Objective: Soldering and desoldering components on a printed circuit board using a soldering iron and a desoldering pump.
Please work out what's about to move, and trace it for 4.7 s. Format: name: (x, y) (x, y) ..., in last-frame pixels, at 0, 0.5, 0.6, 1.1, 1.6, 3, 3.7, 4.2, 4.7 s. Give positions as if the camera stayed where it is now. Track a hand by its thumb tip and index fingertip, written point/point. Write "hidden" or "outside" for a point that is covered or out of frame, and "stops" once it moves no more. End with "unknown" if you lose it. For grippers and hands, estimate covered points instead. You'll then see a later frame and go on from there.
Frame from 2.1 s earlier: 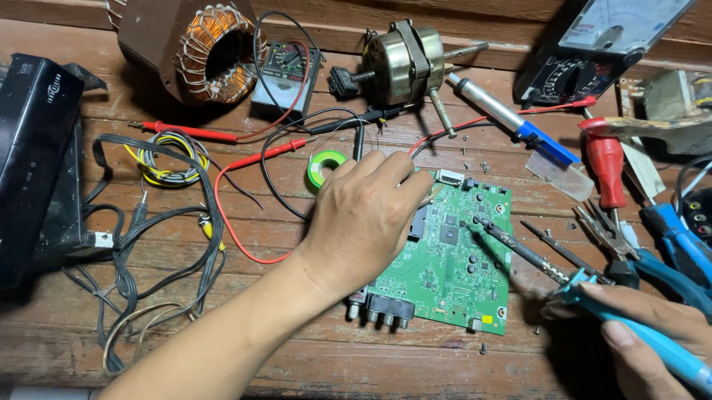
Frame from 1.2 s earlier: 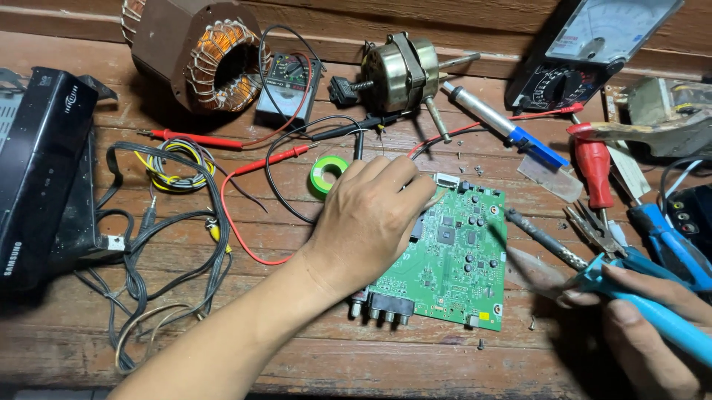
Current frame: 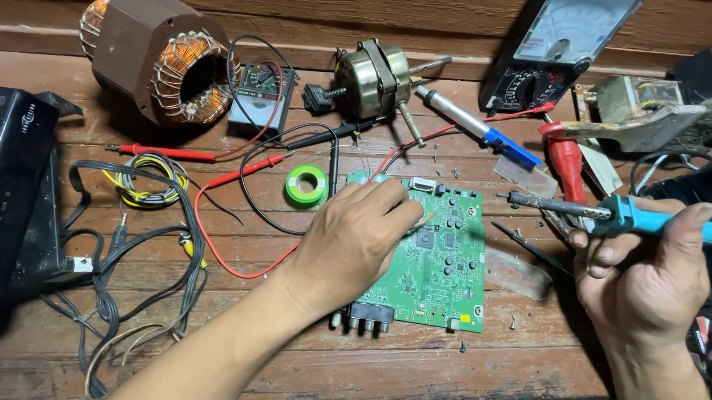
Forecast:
blue-handled soldering iron: (623, 217) (604, 231) (596, 250) (559, 289) stops
left hand: (389, 215)/(399, 224) (405, 213)/(402, 224) (403, 215)/(403, 225) (394, 217)/(405, 225) (396, 216)/(403, 224) (394, 221)/(403, 226) (396, 221)/(404, 226) stops
right hand: (706, 211)/(637, 210) (662, 228)/(620, 221) (627, 240)/(598, 234) (564, 300)/(559, 268) (559, 291)/(559, 268) (564, 290)/(562, 267) stops

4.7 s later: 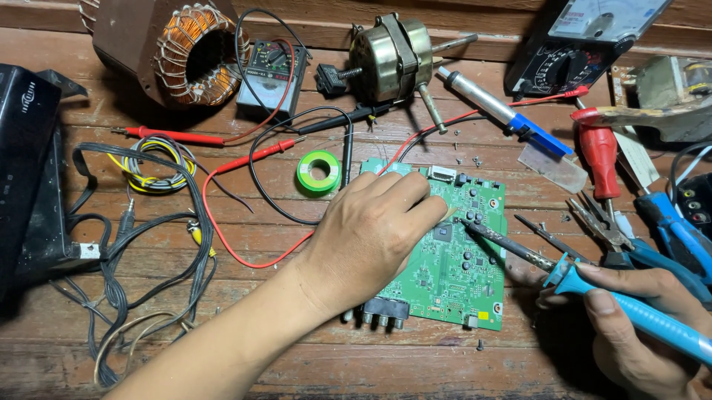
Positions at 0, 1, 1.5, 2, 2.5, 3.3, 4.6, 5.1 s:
blue-handled soldering iron: (583, 284) (598, 279) (642, 266) (634, 269) (629, 275) outside outside (658, 282)
slim dark metal screwdriver: (551, 238) (551, 238) (551, 238) (551, 238) (551, 238) (551, 238) hidden (452, 170)
left hand: (418, 210)/(420, 220) (421, 207)/(420, 217) (386, 170)/(396, 141) (431, 205)/(421, 198) (432, 211)/(418, 207) (551, 257)/(561, 258) (585, 261)/(579, 263) (466, 188)/(463, 171)
right hand: (591, 286)/(592, 264) (622, 283)/(612, 261) (677, 290)/(663, 251) (642, 293)/(651, 257) (640, 302)/(647, 270) outside outside (685, 316)/(657, 275)

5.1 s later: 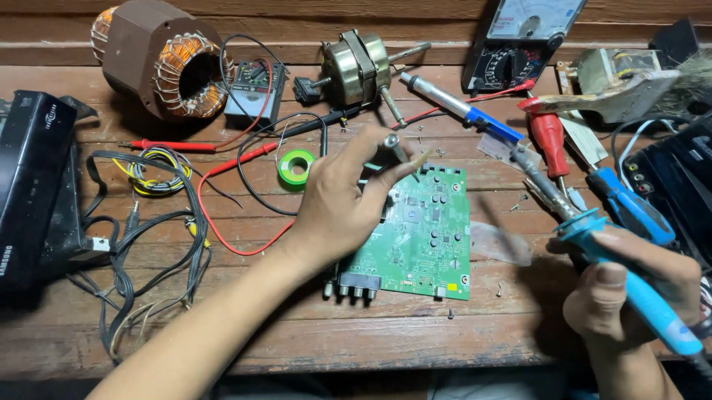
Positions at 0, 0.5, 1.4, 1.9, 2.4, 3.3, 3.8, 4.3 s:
blue-handled soldering iron: (591, 239) (547, 252) (545, 250) (655, 238) (647, 238) (630, 237) stops
slim dark metal screwdriver: (398, 151) (404, 192) (400, 195) (483, 194) (528, 205) (509, 187) stops
left hand: (411, 165)/(405, 150) (414, 205)/(408, 190) (415, 203)/(410, 189) (440, 186)/(455, 189) (524, 186)/(519, 192) (404, 203)/(402, 219) (417, 217)/(416, 226) (419, 170)/(418, 182)
right hand: (610, 264)/(594, 235) (556, 269)/(558, 244) (554, 267)/(558, 241) (665, 236)/(650, 215) unknown

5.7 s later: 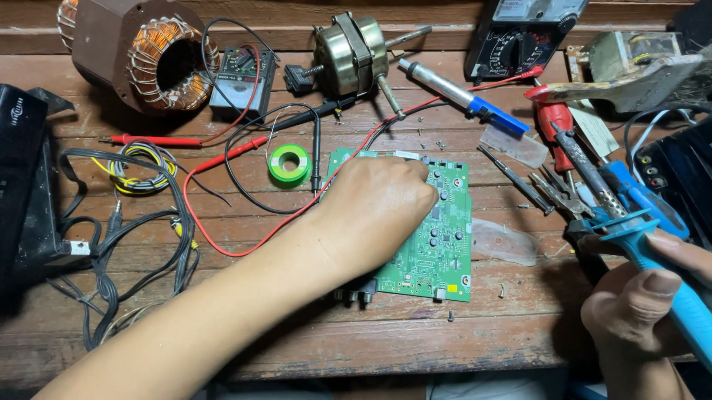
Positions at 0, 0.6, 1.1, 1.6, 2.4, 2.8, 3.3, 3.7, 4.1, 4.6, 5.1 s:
blue-handled soldering iron: (635, 240) (634, 240) (651, 239) (602, 221) (583, 211) (550, 216) (561, 218) (560, 212) (570, 210) (574, 212) (616, 204)
green printed circuit board: (402, 230) (402, 230) (402, 230) (402, 230) (402, 230) (402, 230) (402, 230) (402, 230) (402, 230) (402, 230) (417, 216)
left hand: (404, 204)/(407, 213) (376, 187)/(418, 176) (462, 151)/(514, 121) (386, 176)/(397, 142) (395, 197)/(392, 147) (379, 185)/(367, 167) (380, 227)/(368, 179) (384, 221)/(360, 189) (383, 224)/(359, 191) (361, 339)/(351, 280) (379, 291)/(345, 258)
right hand: (664, 280)/(653, 237) (665, 282)/(654, 238) (678, 274)/(674, 228) (639, 242)/(618, 222) (603, 211)/(584, 205) (568, 213)/(561, 200) (583, 224)/(577, 205) (570, 211)/(564, 196) (584, 210)/(573, 193) (581, 217)/(584, 201) (629, 209)/(631, 188)

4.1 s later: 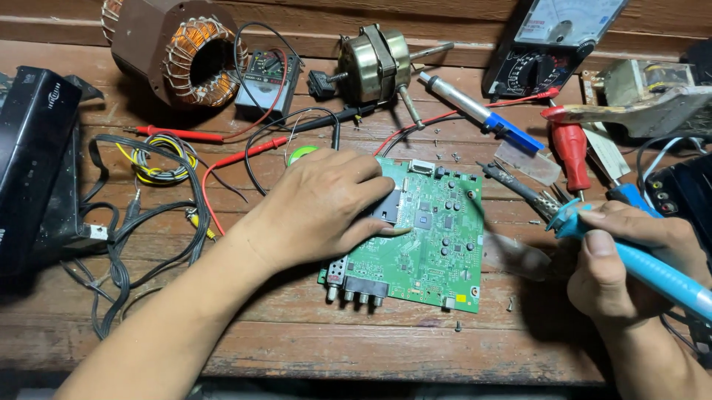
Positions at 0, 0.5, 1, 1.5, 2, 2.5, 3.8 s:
blue-handled soldering iron: (583, 228) (588, 229) (631, 224) (675, 219) (677, 221) (662, 225) (620, 216)
green printed circuit board: (408, 234) (408, 234) (434, 224) (404, 106) (461, 198) (460, 204) (459, 227)
left hand: (397, 230)/(376, 196) (369, 343)/(364, 283) (395, 294)/(364, 259) (309, 100)/(345, 69) (389, 181)/(406, 157) (395, 196)/(392, 184) (311, 123)/(305, 104)
right hand: (597, 229)/(587, 212) (596, 235)/(599, 219) (644, 230)/(646, 210) (703, 234)/(699, 211) (703, 241)/(690, 215) (687, 241)/(653, 228) (624, 223)/(596, 218)

